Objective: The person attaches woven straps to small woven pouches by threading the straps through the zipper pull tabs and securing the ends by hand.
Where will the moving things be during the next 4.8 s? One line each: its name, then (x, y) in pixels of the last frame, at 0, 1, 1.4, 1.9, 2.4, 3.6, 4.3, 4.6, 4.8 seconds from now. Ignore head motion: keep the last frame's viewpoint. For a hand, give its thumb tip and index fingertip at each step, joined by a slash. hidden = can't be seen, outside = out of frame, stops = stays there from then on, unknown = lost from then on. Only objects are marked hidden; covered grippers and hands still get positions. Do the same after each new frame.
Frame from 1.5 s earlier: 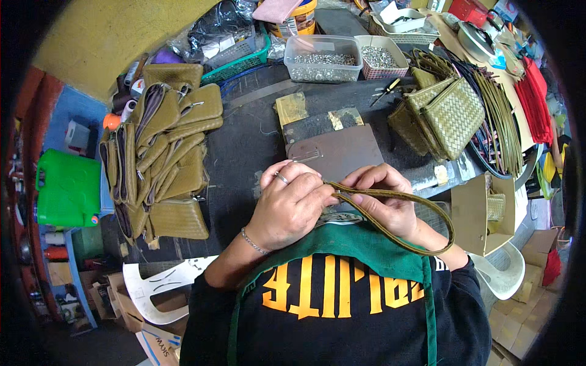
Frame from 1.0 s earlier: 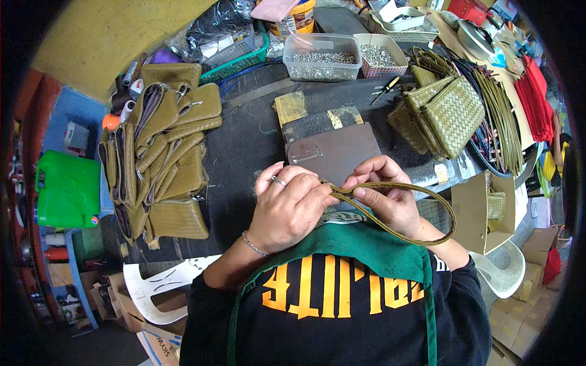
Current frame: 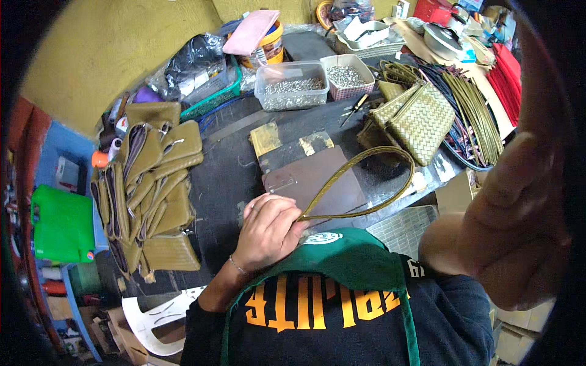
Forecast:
olive woven loop strap: (357, 159) (355, 156) (338, 142) (378, 194) (381, 220) (375, 223) (364, 205) (364, 194) (365, 191)
left hand: (304, 225)/(299, 214) (301, 222)/(293, 215) (296, 219)/(291, 210) (316, 226)/(315, 215) (316, 228)/(321, 220) (314, 220)/(316, 210) (300, 217)/(303, 204) stops

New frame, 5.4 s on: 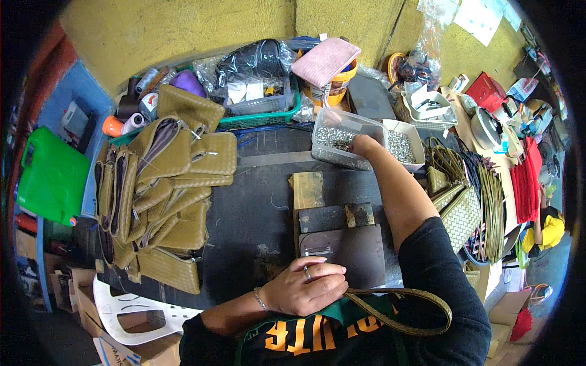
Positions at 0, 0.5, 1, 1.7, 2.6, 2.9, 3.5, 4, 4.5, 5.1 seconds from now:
olive woven loop strap: (401, 291) (401, 297) (399, 303) (394, 325) (393, 327) (402, 303) (403, 293) (406, 285) (403, 296) (405, 279)
left hand: (335, 295)/(344, 287) (335, 296)/(345, 289) (341, 297)/(352, 290) (342, 308)/(349, 302) (342, 310)/(353, 300) (340, 302)/(350, 290) (347, 311)/(354, 287) (352, 297)/(356, 284) (353, 294)/(354, 285) (354, 290)/(351, 284)
right hand: (350, 149)/(353, 150) (355, 138)/(356, 138) (365, 275)/(366, 271) (364, 315)/(363, 302) (358, 316)/(359, 301) (351, 299)/(360, 294) (345, 298)/(354, 293) (356, 293)/(361, 282) (365, 295)/(366, 287) (354, 293)/(355, 276)

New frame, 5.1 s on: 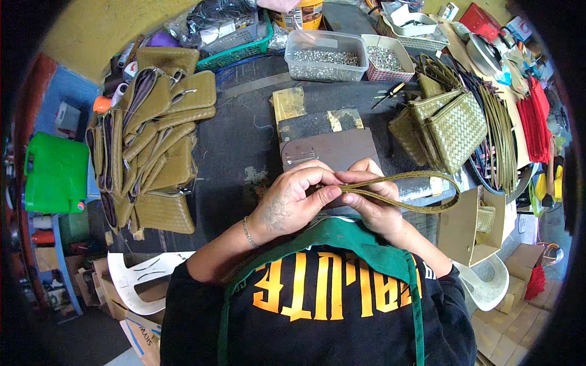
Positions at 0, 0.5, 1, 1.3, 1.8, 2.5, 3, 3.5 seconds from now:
olive woven loop strap: (401, 178) (400, 160) (403, 151) (416, 159) (402, 133) (399, 133) (421, 80) (487, 35)
olive woven zipper pouch: hidden hidden (261, 250) (278, 242) (270, 250) (268, 246) (313, 223) (433, 105)
left hand: (341, 192)/(337, 187) (355, 204)/(347, 152) (352, 197)/(352, 165) (353, 186)/(345, 195) (355, 187)/(351, 183) (339, 173)/(341, 174) (382, 154)/(397, 151) (283, 61)/(297, 54)
right hand: (342, 199)/(340, 176) (334, 188)/(337, 179) (345, 191)/(345, 174) (365, 191)/(363, 169) (366, 152)/(370, 151) (374, 155)/(373, 138) (366, 178)/(374, 149) (492, 72)/(490, 76)

